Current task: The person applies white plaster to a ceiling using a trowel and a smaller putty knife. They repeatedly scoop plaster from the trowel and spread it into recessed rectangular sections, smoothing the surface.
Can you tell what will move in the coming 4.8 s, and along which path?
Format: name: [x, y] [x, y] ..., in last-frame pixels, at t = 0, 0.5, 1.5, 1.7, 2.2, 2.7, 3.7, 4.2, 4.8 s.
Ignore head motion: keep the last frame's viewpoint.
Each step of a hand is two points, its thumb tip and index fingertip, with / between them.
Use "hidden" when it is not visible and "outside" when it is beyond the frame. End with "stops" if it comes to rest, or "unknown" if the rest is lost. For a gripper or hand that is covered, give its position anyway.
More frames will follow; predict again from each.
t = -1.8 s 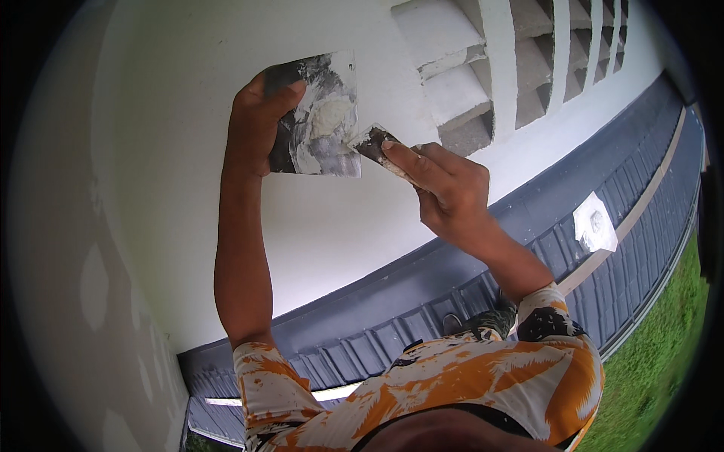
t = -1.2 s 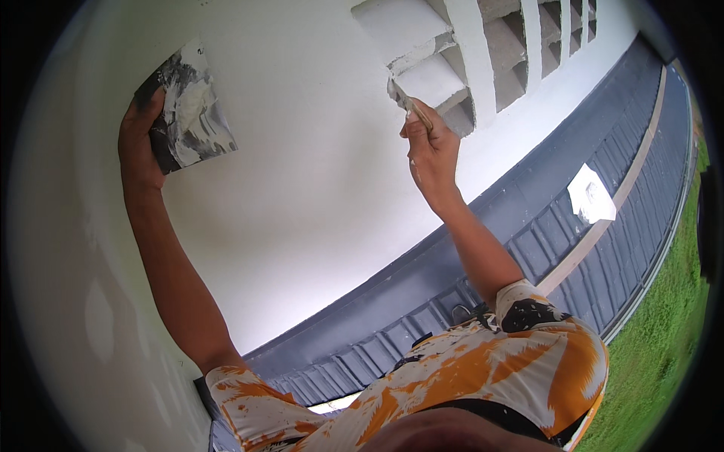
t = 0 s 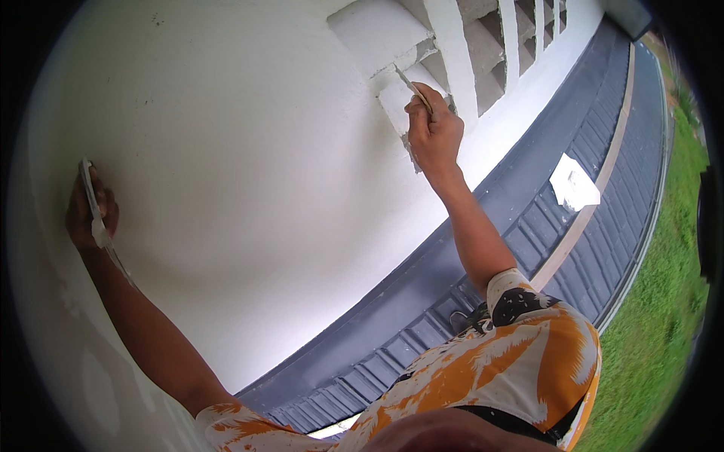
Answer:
small putty knife: [413, 88] [392, 71] [399, 59] [419, 60] [435, 51] [424, 68] [406, 90] [421, 98] [396, 111]
left hand: [80, 188]/[94, 166] [81, 192]/[95, 156] [78, 190]/[98, 152] [82, 193]/[94, 152] [83, 193]/[97, 152] [82, 192]/[96, 155] [81, 188]/[98, 153] [83, 189]/[99, 152] [76, 197]/[94, 156]
right hand: [413, 101]/[412, 86] [400, 76]/[404, 83] [403, 52]/[405, 50] [421, 56]/[426, 55] [436, 53]/[445, 52] [429, 65]/[437, 65] [412, 88]/[414, 93] [426, 100]/[420, 104] [396, 118]/[392, 108]

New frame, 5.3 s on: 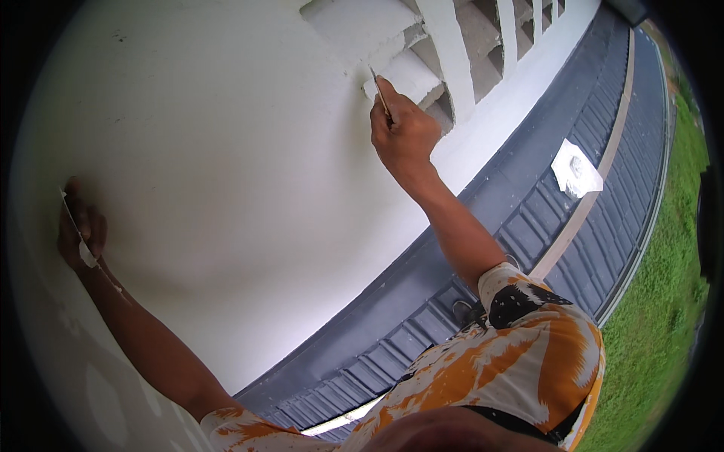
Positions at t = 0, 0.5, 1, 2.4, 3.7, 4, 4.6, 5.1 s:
wide rectangular metal trowel: [86, 247] [89, 247] [89, 248] [86, 251] [81, 259] [81, 260] [85, 259] [340, 174]
small putty knife: [380, 94] [367, 121] [413, 81] [376, 103] [396, 101] [389, 98] [446, 138] [461, 165]
left hand: [65, 215]/[78, 174] [68, 214]/[80, 176] [69, 219]/[79, 174] [64, 219]/[77, 175] [64, 225]/[72, 179] [63, 227]/[70, 179] [63, 227]/[69, 186] [301, 151]/[297, 133]
right hand: [378, 107]/[375, 87] [379, 119]/[369, 102] [409, 92]/[407, 78] [383, 123]/[375, 99] [402, 107]/[395, 103] [393, 109]/[392, 100] [453, 148]/[444, 144] [479, 185]/[468, 162]

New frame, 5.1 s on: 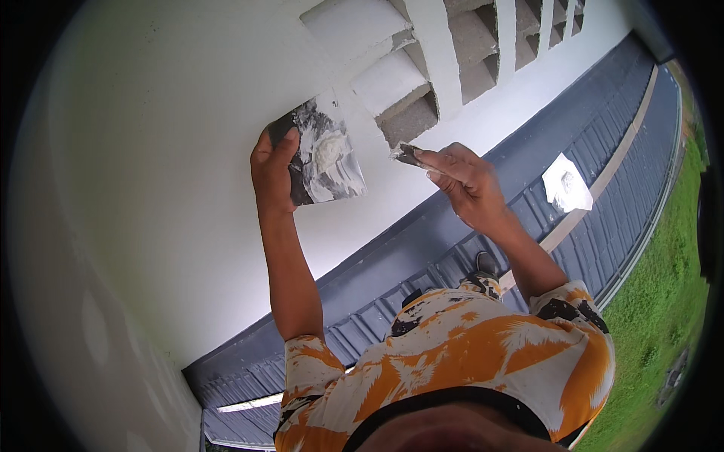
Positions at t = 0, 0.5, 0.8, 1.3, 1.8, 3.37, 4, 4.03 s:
wide rectangular metal trowel: [317, 154] [353, 145] [353, 141] [314, 148] [324, 147] [157, 88] [157, 95] [158, 94]
small putty knife: [415, 158] [404, 134] [395, 141] [385, 152] [422, 105] [403, 50] [421, 44] [410, 51]
left hand: [287, 132]/[288, 116] [333, 118]/[330, 99] [323, 118]/[320, 100] [287, 141]/[278, 129] [290, 150]/[287, 136] [120, 100]/[117, 94] stops
right hand: [429, 177]/[421, 156] [440, 137]/[411, 133] [430, 144]/[409, 137] [420, 147]/[390, 144] [439, 116]/[419, 102] [414, 48]/[420, 45] [429, 40]/[435, 41] [420, 49]/[426, 49]

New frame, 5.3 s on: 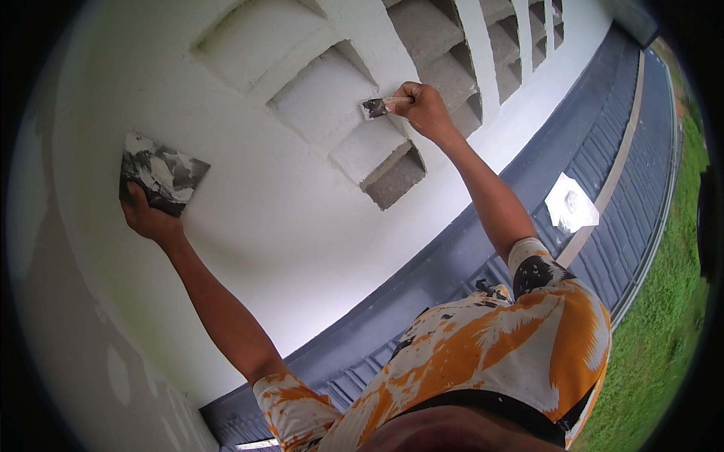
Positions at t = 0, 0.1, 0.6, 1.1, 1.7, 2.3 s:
wide rectangular metal trowel: [162, 174] [161, 175] [158, 175] [159, 176] [154, 179] [139, 171]
small putty knife: [385, 106] [386, 98] [396, 92] [396, 96] [427, 77] [391, 230]
left hand: [127, 184]/[126, 174] [128, 184]/[127, 173] [126, 184]/[124, 174] [127, 182]/[124, 171] [126, 183]/[122, 172] [106, 170]/[105, 158]
right hand: [391, 103]/[397, 101] [396, 96]/[401, 94] [400, 91]/[409, 91] [400, 97]/[408, 97] [430, 80]/[437, 74] [402, 228]/[391, 228]

